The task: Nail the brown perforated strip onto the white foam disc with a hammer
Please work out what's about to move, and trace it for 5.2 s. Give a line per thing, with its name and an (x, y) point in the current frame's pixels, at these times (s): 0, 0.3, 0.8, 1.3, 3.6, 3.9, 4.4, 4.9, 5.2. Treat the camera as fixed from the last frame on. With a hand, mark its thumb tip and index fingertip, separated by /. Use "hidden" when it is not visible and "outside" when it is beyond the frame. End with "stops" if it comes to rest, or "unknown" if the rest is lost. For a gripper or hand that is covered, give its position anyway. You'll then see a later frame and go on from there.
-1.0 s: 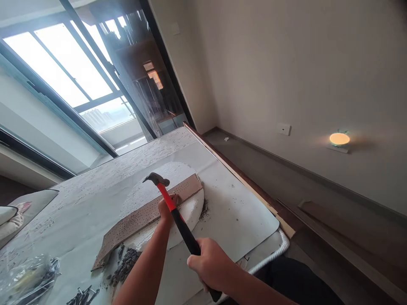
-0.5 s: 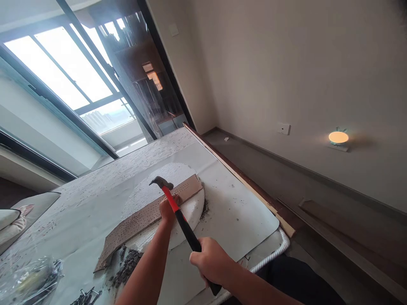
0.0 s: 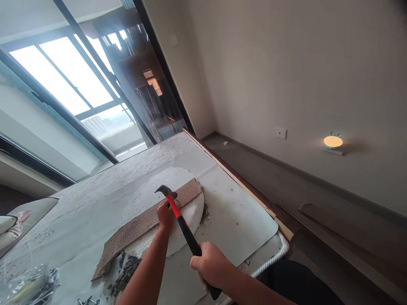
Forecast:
red and black claw hammer: (186, 230) (183, 233) (185, 236) (187, 240) (189, 254) (196, 256) (198, 255) (194, 255) (184, 251)
small metal nail: hidden hidden hidden hidden hidden hidden outside outside (139, 290)
right hand: (194, 266)/(195, 261) (193, 270)/(195, 266) (193, 271)/(193, 267) (192, 273)/(193, 270) (193, 281)/(196, 275) (202, 285)/(202, 273) (204, 284)/(203, 274) (199, 286)/(201, 274) (191, 286)/(188, 267)

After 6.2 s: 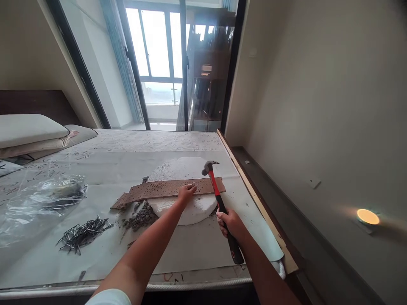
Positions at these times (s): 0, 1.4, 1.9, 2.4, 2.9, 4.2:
red and black claw hammer: (221, 206) (221, 213) (220, 214) (219, 213) (218, 215) (217, 217)
right hand: (216, 213)/(220, 214) (215, 218)/(218, 218) (214, 217)/(217, 218) (213, 220)/(215, 220) (212, 220)/(214, 220) (210, 215)/(210, 222)

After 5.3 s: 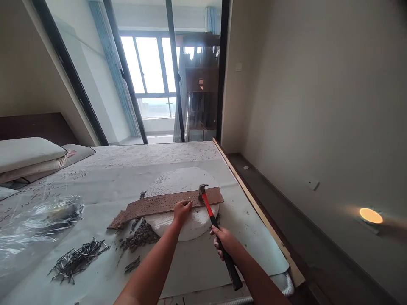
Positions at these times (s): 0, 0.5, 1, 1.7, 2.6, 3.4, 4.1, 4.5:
red and black claw hammer: (216, 229) (216, 230) (217, 231) (218, 231) (221, 229) (222, 222) (217, 221) (218, 218)
small metal nail: (191, 202) (191, 202) (192, 203) (192, 204) (191, 203) (201, 193) stops
left hand: (193, 201)/(191, 209) (193, 200)/(191, 209) (193, 201)/(193, 208) (194, 203)/(192, 210) (194, 202)/(194, 208) (202, 192)/(203, 196) (202, 196)/(203, 200) unknown

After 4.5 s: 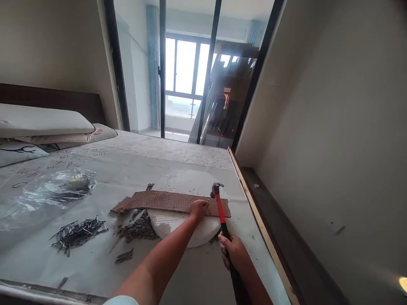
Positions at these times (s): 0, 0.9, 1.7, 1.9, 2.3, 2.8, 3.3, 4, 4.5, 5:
red and black claw hammer: (226, 233) (226, 236) (228, 239) (226, 237) (222, 229) (224, 236) (229, 237) (228, 242) (230, 235) (226, 235)
right hand: (218, 235)/(221, 240) (217, 232)/(220, 238) (219, 232)/(222, 237) (218, 231)/(220, 237) (215, 230)/(218, 237) (215, 232)/(219, 239) (219, 230)/(223, 236) (217, 232)/(219, 237) (220, 228)/(219, 232) (218, 228)/(218, 233)

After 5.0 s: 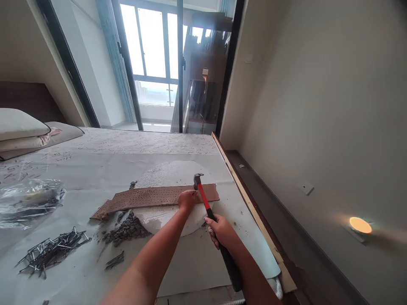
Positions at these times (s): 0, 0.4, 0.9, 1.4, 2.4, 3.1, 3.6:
red and black claw hammer: (214, 222) (214, 222) (213, 225) (214, 228) (216, 231) (215, 227) (215, 226)
small metal nail: (196, 193) (196, 193) (187, 190) (191, 204) hidden hidden hidden
small metal nail: hidden hidden hidden hidden hidden (121, 245) (176, 228)
left hand: (197, 192)/(197, 196) (196, 194)/(197, 197) (188, 189)/(190, 193) (190, 207)/(193, 209) unknown
right hand: (205, 217)/(206, 221) (204, 218)/(207, 222) (203, 219)/(206, 223) (204, 223)/(206, 226) (206, 225)/(210, 229) (206, 221)/(209, 227) (205, 220)/(208, 225)

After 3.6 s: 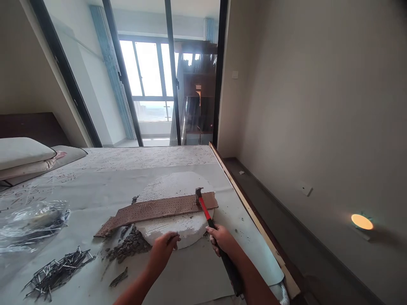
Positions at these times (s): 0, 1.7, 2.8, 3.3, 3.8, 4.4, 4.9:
small metal nail: (178, 237) hidden (198, 202) (198, 200) (195, 202) (190, 200) (183, 273)
right hand: (204, 227)/(208, 232) (208, 222)/(207, 222) (209, 223)/(208, 224) (207, 225)/(207, 227) (207, 224)/(207, 227) (205, 229)/(207, 232) (208, 227)/(210, 231)

